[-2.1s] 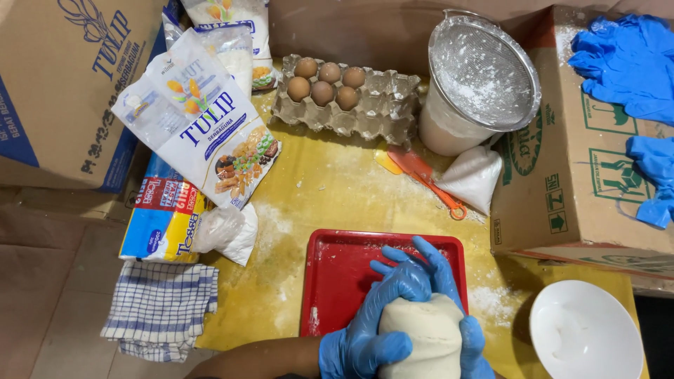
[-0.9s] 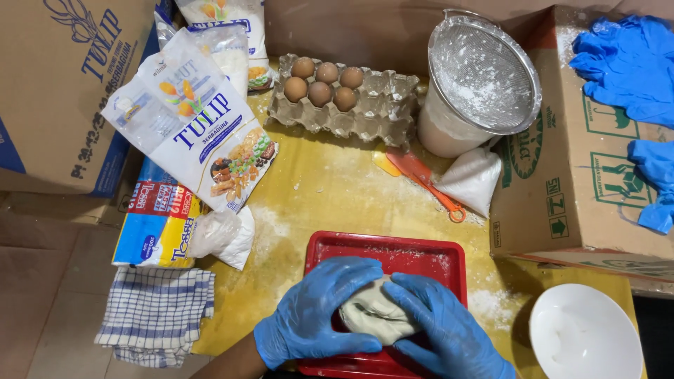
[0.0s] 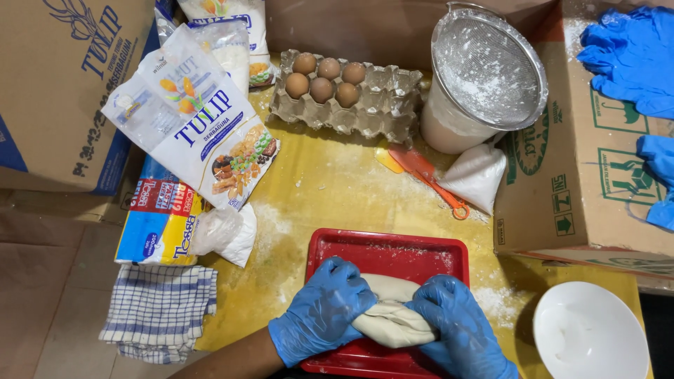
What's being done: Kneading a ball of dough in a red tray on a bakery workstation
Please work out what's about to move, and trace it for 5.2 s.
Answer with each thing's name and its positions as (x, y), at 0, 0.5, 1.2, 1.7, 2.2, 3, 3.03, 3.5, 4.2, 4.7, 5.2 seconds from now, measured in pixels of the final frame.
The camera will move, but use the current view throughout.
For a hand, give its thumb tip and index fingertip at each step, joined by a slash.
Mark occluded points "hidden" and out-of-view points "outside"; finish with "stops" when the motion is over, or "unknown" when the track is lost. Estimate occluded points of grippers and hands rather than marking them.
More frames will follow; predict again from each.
white ball of dough: (391, 312) (393, 312) (392, 304) (392, 305) (388, 311) (392, 302) (393, 302) (396, 303) (405, 310) (408, 340) (415, 326)
left hand: (376, 318)/(363, 305) (386, 361)/(377, 282) (402, 318)/(374, 289) (400, 316)/(383, 287) (391, 358)/(394, 270) (406, 332)/(385, 281) (406, 331)/(384, 282) (402, 328)/(384, 287) (397, 340)/(392, 298) (375, 367)/(390, 331) (378, 324)/(387, 261)
right hand: (403, 320)/(409, 313) (394, 363)/(413, 284) (376, 329)/(399, 293) (383, 334)/(393, 276) (399, 307)/(395, 278) (373, 325)/(385, 291) (375, 326)/(385, 288) (385, 324)/(396, 280) (401, 338)/(406, 292) (399, 325)/(389, 264) (429, 348)/(427, 309)

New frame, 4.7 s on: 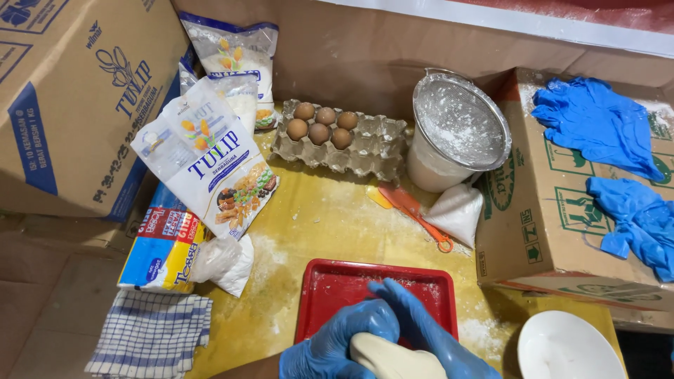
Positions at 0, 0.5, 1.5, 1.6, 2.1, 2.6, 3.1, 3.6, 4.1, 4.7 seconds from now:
white ball of dough: (398, 359) (404, 348) (375, 343) (376, 342) (381, 341) (382, 340) (380, 335) (379, 347) (380, 347) (382, 339)
left hand: (367, 375)/(381, 349) (370, 338)/(378, 283) outside/(380, 317) outside/(379, 322) (385, 375)/(357, 336) (376, 358)/(350, 334) (391, 338)/(377, 315) (388, 322)/(372, 324) (387, 321)/(375, 322) outside/(379, 301)
right hand: (389, 346)/(380, 290) (418, 373)/(416, 336) (383, 372)/(389, 319) (383, 368)/(386, 323) (386, 369)/(394, 340) outside/(402, 337) (360, 364)/(379, 320) (370, 344)/(382, 329) (371, 348)/(384, 321) (365, 378)/(384, 298)

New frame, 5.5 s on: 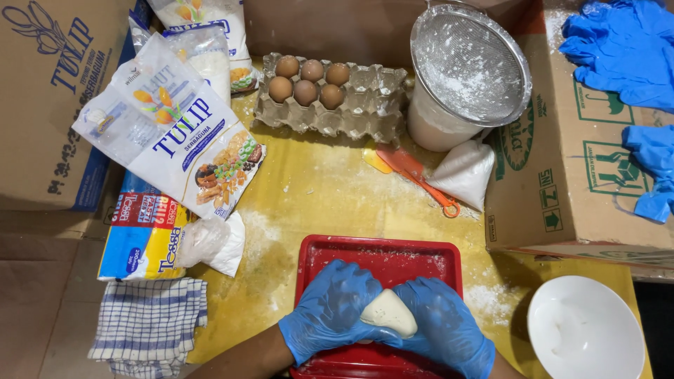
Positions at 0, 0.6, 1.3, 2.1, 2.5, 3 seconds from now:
white ball of dough: (386, 313) (386, 319) (383, 322) (371, 317) (379, 313) (387, 313)
left hand: (399, 342)/(370, 303) (398, 347)/(363, 321) (398, 344)/(361, 322) (373, 366)/(374, 274) (383, 345)/(375, 275) (384, 342)/(381, 297)
right hand: (379, 323)/(395, 311) (385, 327)/(403, 324) (382, 330)/(402, 325) (385, 353)/(379, 288) (374, 330)/(380, 288) (394, 332)/(392, 300)

